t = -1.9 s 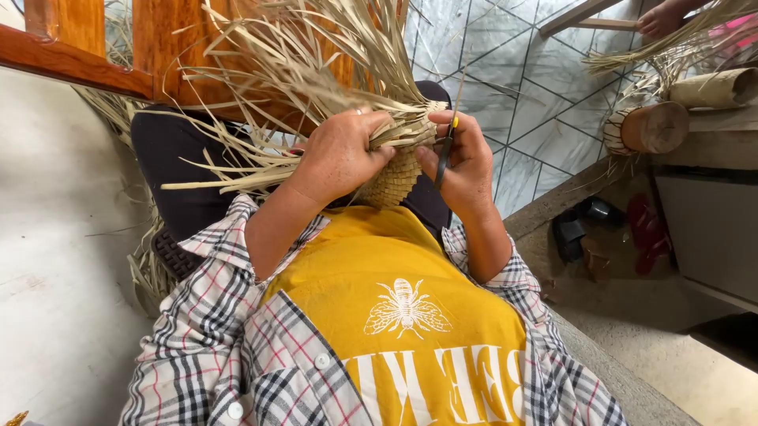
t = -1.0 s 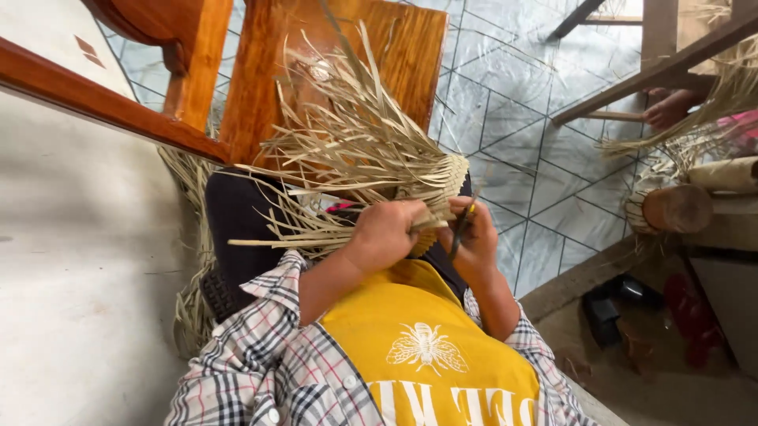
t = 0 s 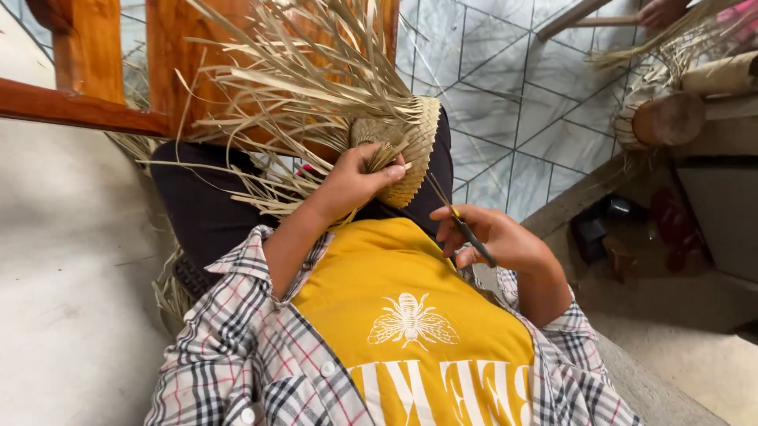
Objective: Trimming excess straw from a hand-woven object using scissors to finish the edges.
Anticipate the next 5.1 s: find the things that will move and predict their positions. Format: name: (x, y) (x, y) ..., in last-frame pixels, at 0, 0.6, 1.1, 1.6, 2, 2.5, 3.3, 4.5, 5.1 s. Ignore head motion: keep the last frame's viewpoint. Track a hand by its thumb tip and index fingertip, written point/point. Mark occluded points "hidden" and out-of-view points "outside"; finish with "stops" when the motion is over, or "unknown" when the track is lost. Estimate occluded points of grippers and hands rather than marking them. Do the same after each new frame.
woven straw basket: (397, 144) (398, 145) (398, 146) (396, 149) (397, 149) (396, 141) (397, 155) (385, 143) (383, 136)
black-handled scissors: (458, 220) (447, 216) (430, 205) (430, 203) (431, 201) (495, 158) (447, 139) (423, 158) (442, 212)
bunch of cut straw strips: (284, 196) (285, 199) (284, 198) (282, 199) (283, 200) (284, 197) (271, 200) (255, 205) (259, 199)
left hand: (404, 172)/(402, 164) (400, 179)/(398, 174) (403, 183)/(400, 177) (402, 184)/(401, 178) (404, 186)/(401, 179) (399, 183)/(398, 180) (389, 175)/(388, 159) (383, 190)/(371, 186) (382, 166)/(383, 167)
right hand: (456, 266)/(438, 213) (450, 251)/(425, 215) (435, 227)/(413, 213) (440, 224)/(417, 212) (441, 221)/(420, 217) (472, 179)/(475, 162) (413, 158)/(435, 136) (397, 176)/(414, 152) (440, 257)/(425, 213)

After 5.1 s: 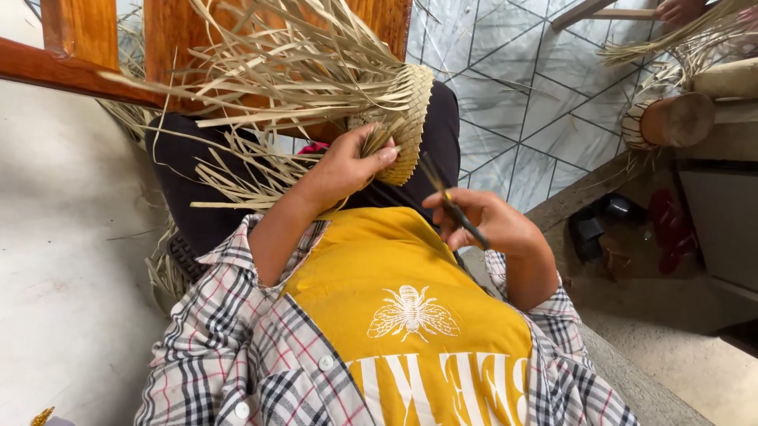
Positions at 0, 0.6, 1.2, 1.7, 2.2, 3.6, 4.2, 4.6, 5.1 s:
woven straw basket: (396, 121) (400, 124) (403, 126) (402, 127) (386, 129) (403, 129) (399, 105) (390, 106) (396, 107)
black-handled scissors: (450, 204) (437, 200) (422, 187) (422, 188) (449, 200) (462, 137) (463, 130) (447, 143) (455, 196)
right hand: (446, 250)/(433, 204) (442, 235)/(421, 205) (429, 207)/(405, 194) (423, 208)/(406, 196) (445, 236)/(440, 213) (416, 151)/(442, 115) (419, 147)/(440, 112) (407, 157)/(428, 124) (440, 243)/(433, 182)

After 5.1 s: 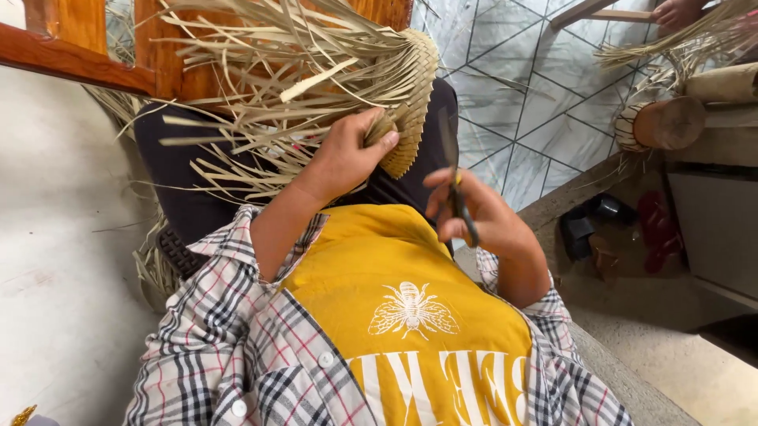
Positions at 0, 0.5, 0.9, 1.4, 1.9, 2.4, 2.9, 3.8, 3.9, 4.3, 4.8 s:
woven straw basket: (400, 101) (413, 101) (422, 103) (421, 104) (419, 104) (418, 104) (416, 83) (467, 167) stops
black-handled scissors: (456, 192) (444, 195) (441, 191) (438, 188) (438, 187) (482, 200) (493, 123) (544, 195) (550, 197) (537, 196) (528, 191)
bunch of cut straw strips: (270, 173) (275, 169) (283, 168) (282, 169) (282, 170) (278, 174) (270, 180) (188, 3) outside outside outside
left hand: (396, 137)/(384, 144) (403, 146)/(401, 152) (410, 156)/(408, 163) (411, 160)/(405, 170) (410, 162)/(406, 172) (412, 149)/(408, 149) (387, 150)/(396, 162) unknown
right hand: (440, 239)/(434, 177) (450, 231)/(424, 202) (450, 215)/(420, 196) (446, 215)/(420, 196) (440, 213)/(419, 196) (470, 232)/(462, 197) (471, 116)/(500, 99) (525, 189)/(529, 173) (528, 200)/(535, 179) (522, 204)/(532, 182) (518, 201)/(521, 181)

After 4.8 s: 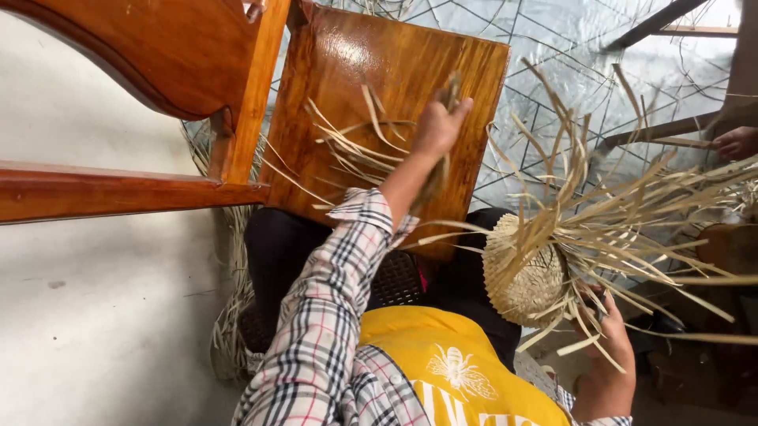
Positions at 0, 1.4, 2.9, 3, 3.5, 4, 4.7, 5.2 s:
woven straw basket: (528, 270) (570, 290) (444, 217) (446, 221) (467, 227) (458, 242) (472, 239) (461, 251)
black-handled scissors: (592, 298) (662, 312) (480, 243) (481, 246) (497, 246) (512, 269) (531, 229) (510, 230)
bunch of cut straw strips: (385, 154) (398, 119) stops
left hand: (464, 101)/(456, 119) (350, 182)/(352, 171) (365, 319)/(388, 302) (388, 333)/(415, 318) (445, 300)/(470, 300) (467, 276)/(477, 268) (273, 312)/(284, 289) (436, 307)/(456, 293)
right hand: (583, 307)/(584, 287) (616, 319)/(626, 320) (458, 259)/(465, 217) (456, 263)/(460, 229) (464, 258)/(498, 212) (493, 265)/(506, 252) (490, 245)/(507, 220) (478, 247)/(493, 223)

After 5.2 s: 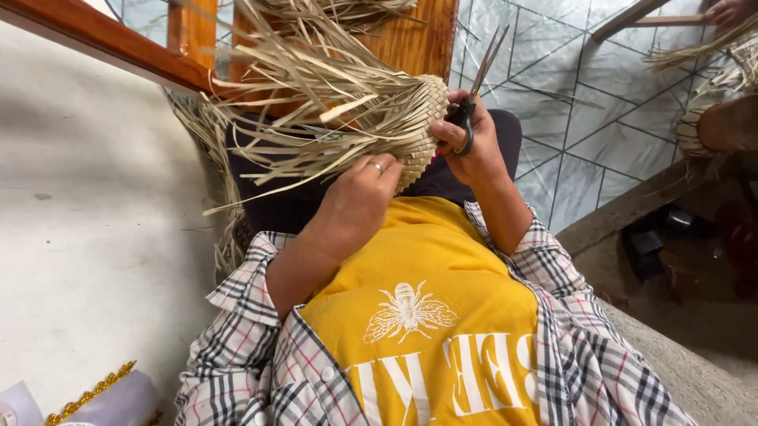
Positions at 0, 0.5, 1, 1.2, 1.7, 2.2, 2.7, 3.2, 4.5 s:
woven straw basket: (412, 124) (415, 110) (412, 109) (414, 109) (415, 111) (394, 105) (391, 109) (400, 111) (447, 111)
black-handled scissors: (468, 104) (468, 107) (459, 110) (454, 115) (449, 118) (432, 126) (422, 134) (435, 136) (477, 198)
left hand: (384, 178)/(404, 162) (392, 155)/(397, 142) (383, 146)/(401, 136) (384, 143)/(403, 141) (388, 148)/(393, 149) (398, 169)/(390, 165) (377, 155)/(378, 156) (395, 162)/(395, 163) (436, 148)/(439, 151)
right hand: (435, 127)/(451, 100) (425, 129)/(444, 98) (419, 136)/(446, 91) (406, 143)/(438, 85) (413, 149)/(435, 91) (407, 148)/(427, 92) (406, 155)/(417, 102) (411, 163)/(425, 111) (481, 229)/(456, 200)

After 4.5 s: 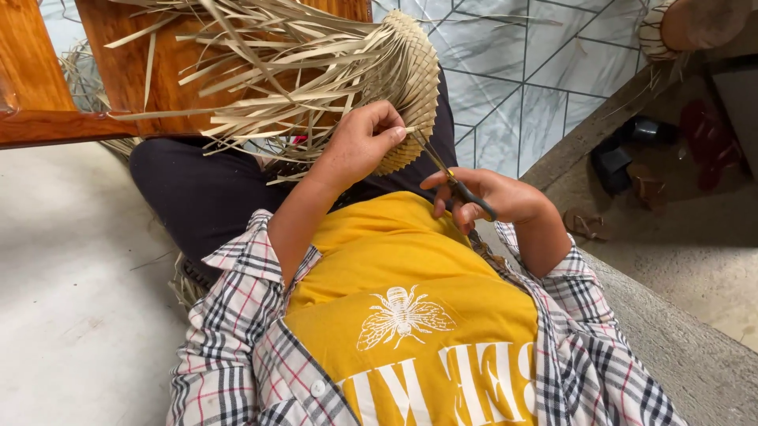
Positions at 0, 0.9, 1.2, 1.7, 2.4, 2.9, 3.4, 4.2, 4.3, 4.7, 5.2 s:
woven straw basket: (403, 89) (407, 88) (404, 89) (398, 88) (404, 87) (411, 95) (406, 95) (411, 101) (411, 102) (396, 95) (392, 100)
black-handled scissors: (452, 181) (434, 170) (431, 167) (424, 166) (466, 183) (451, 110) (445, 111) (447, 112) (446, 112) (425, 123) (424, 132)
left hand: (398, 134)/(402, 136) (402, 149)/(402, 150) (401, 151)/(401, 152) (396, 150)/(397, 151) (399, 153)/(400, 153) (386, 135)/(385, 130) (397, 143)/(407, 120) (391, 131)/(389, 144) (388, 144)/(389, 145) (383, 159)/(383, 151) (386, 159)/(374, 160)
right hand: (461, 218)/(430, 184) (450, 188)/(415, 179) (451, 181)/(417, 180) (445, 179)/(414, 183) (468, 220)/(455, 196) (418, 144)/(432, 118) (413, 143)/(428, 124) (416, 147)/(427, 126) (414, 147)/(428, 127) (403, 154)/(413, 133) (405, 163)/(412, 139)

